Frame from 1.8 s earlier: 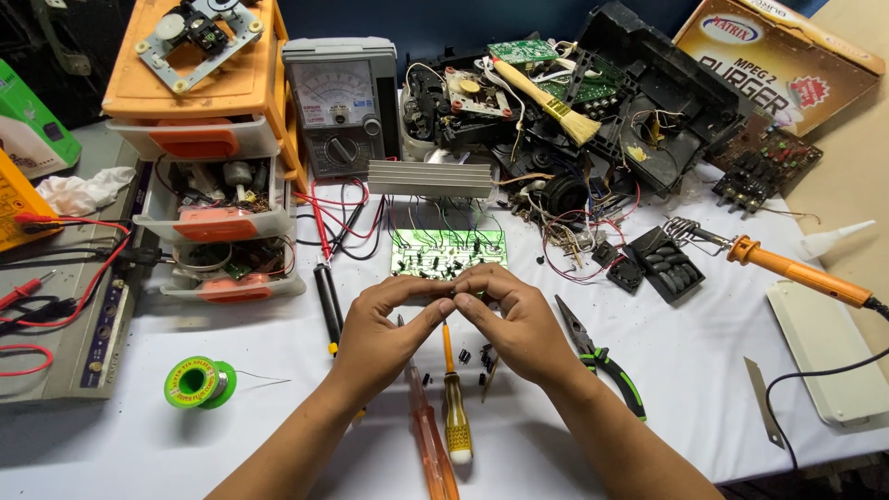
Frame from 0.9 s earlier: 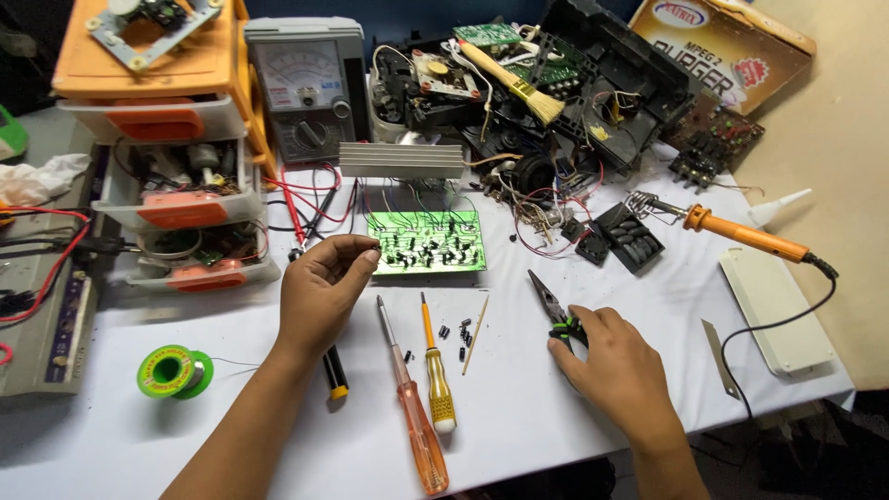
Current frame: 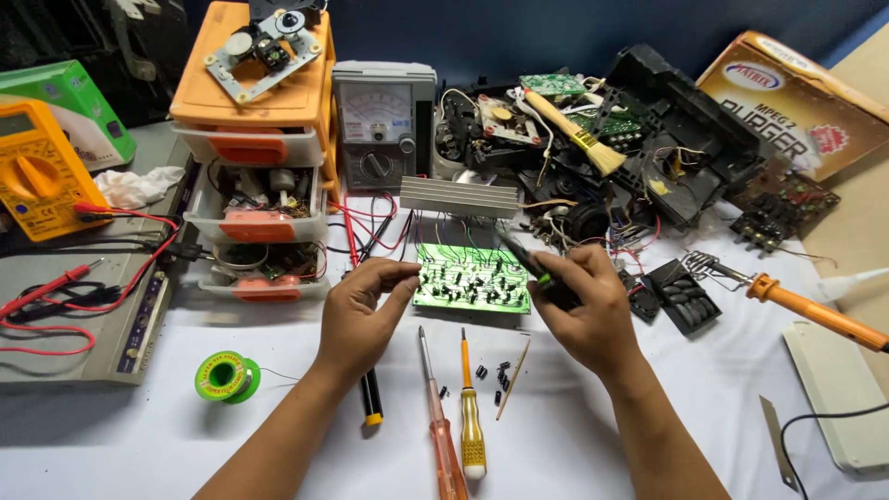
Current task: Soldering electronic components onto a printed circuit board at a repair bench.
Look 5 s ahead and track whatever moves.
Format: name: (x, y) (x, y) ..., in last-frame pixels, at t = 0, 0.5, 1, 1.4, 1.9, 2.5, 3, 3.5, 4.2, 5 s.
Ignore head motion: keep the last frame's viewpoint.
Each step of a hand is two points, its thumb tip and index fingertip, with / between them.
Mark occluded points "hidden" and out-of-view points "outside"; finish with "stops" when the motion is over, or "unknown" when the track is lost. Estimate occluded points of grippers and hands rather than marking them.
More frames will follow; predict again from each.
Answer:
black and green long-nose pliers: (542, 275) (509, 294) (507, 306) (508, 308) (508, 309) (507, 294) (507, 302) (509, 306) (506, 309) (497, 315)
tiny black electronic component: (420, 279) (435, 288) (442, 302) (443, 304) (443, 304) (438, 288) (441, 296) (443, 297) (442, 304) (436, 313)
left hand: (414, 280)/(419, 268) (427, 293)/(431, 280) (436, 311)/(439, 297) (438, 314)/(441, 299) (439, 313)/(442, 299) (429, 294)/(433, 283) (426, 298)/(435, 287) (423, 300)/(435, 290) (429, 306)/(442, 297) (417, 316)/(435, 311)
right hand: (533, 288)/(539, 256) (532, 293)/(512, 281) (523, 300)/(506, 288) (518, 299)/(505, 290) (516, 299)/(504, 292) (523, 296)/(507, 285) (524, 302)/(508, 291) (525, 302)/(510, 296) (522, 303)/(505, 301) (511, 307)/(494, 306)

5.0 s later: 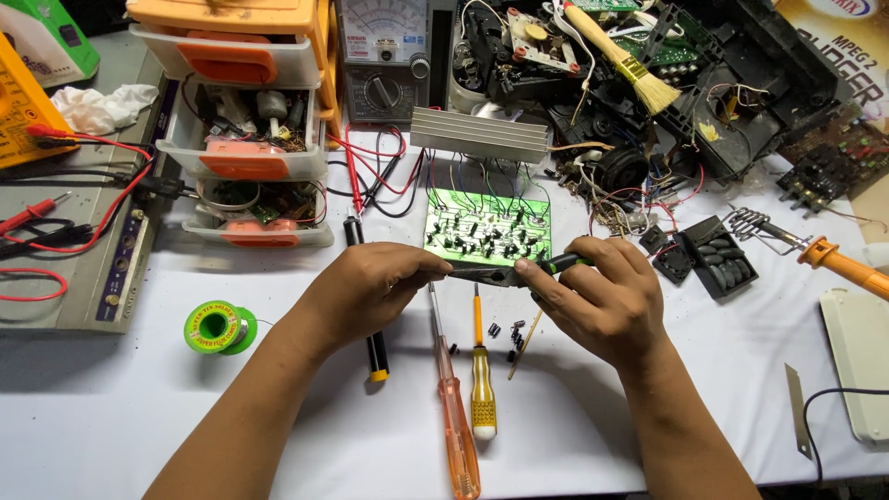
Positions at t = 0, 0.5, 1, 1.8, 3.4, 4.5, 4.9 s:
black and green long-nose pliers: (520, 275) (606, 243) (610, 346) (615, 360) stops
orange soldering iron: (833, 260) (833, 260) (833, 260) (833, 260) hidden (691, 255) (693, 259)
tiny black electronic component: (450, 271) hidden hidden (419, 224) hidden (459, 182) (442, 167)
left hand: (428, 272)/(449, 269) (415, 235)/(419, 230) (407, 227)/(407, 220) (413, 227)/(412, 222) (453, 193)/(450, 191) (449, 187)/(454, 185) (428, 166)/(439, 162)
right hand: (537, 267)/(518, 266) (630, 262)/(613, 223) (610, 369)/(623, 326) (808, 330)/(788, 321) (859, 240)/(828, 222) (684, 256)/(701, 241) (697, 263)/(708, 247)

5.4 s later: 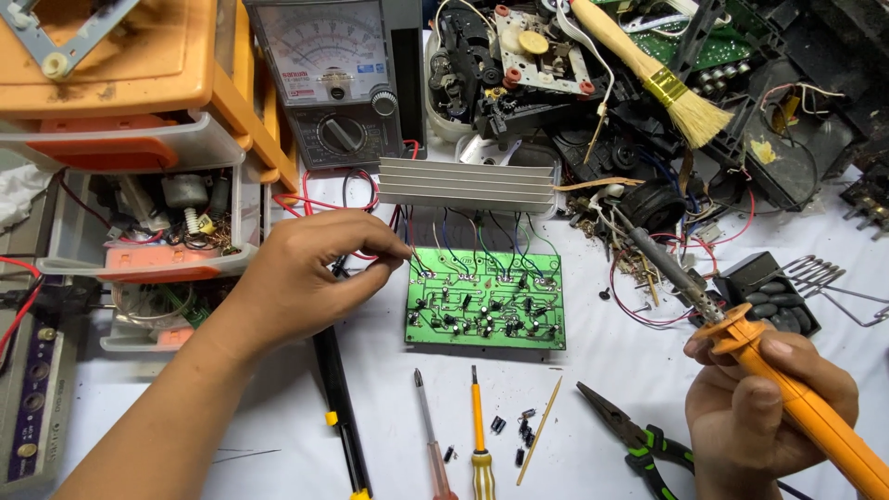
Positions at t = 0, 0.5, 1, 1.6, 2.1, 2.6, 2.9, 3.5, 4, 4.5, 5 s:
orange soldering iron: (749, 347) (750, 346) (729, 336) (729, 338) (730, 336) (740, 351) (762, 312) (770, 259) (615, 240) (624, 247) (623, 254)
left hand: (394, 261)/(405, 255) (389, 270)/(409, 256) (393, 272)/(405, 266) (392, 272)/(408, 265) (394, 276)/(415, 264) (400, 278)/(423, 255) (399, 280)/(422, 258) (403, 279)/(421, 260) (399, 273)/(417, 269) (395, 273)/(416, 270) (402, 269)/(409, 270)
right hand: (761, 380)/(775, 349) (769, 386)/(783, 348) (759, 371)/(771, 338) (760, 377)/(770, 342) (763, 380)/(774, 340) (777, 386)/(779, 348) (815, 341)/(801, 298) (820, 277)/(803, 241) (633, 235)/(630, 218) (647, 246)/(641, 223) (648, 255)/(644, 231)

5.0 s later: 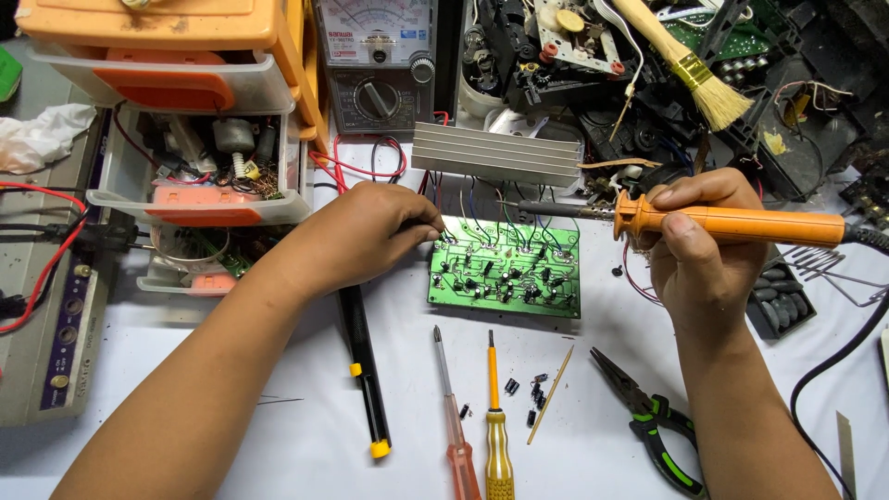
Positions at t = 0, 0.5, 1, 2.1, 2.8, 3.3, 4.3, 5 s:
orange soldering iron: (654, 219) (645, 228) (714, 219) (690, 222) (602, 222) (586, 229) (595, 223) (572, 234)
right hand: (676, 222)/(672, 201) (660, 230)/(658, 214) (749, 222)/(752, 212) (719, 224)/(723, 215) (619, 220)/(613, 210) (594, 230)/(590, 216) (611, 232)/(602, 219) (578, 244)/(571, 235)

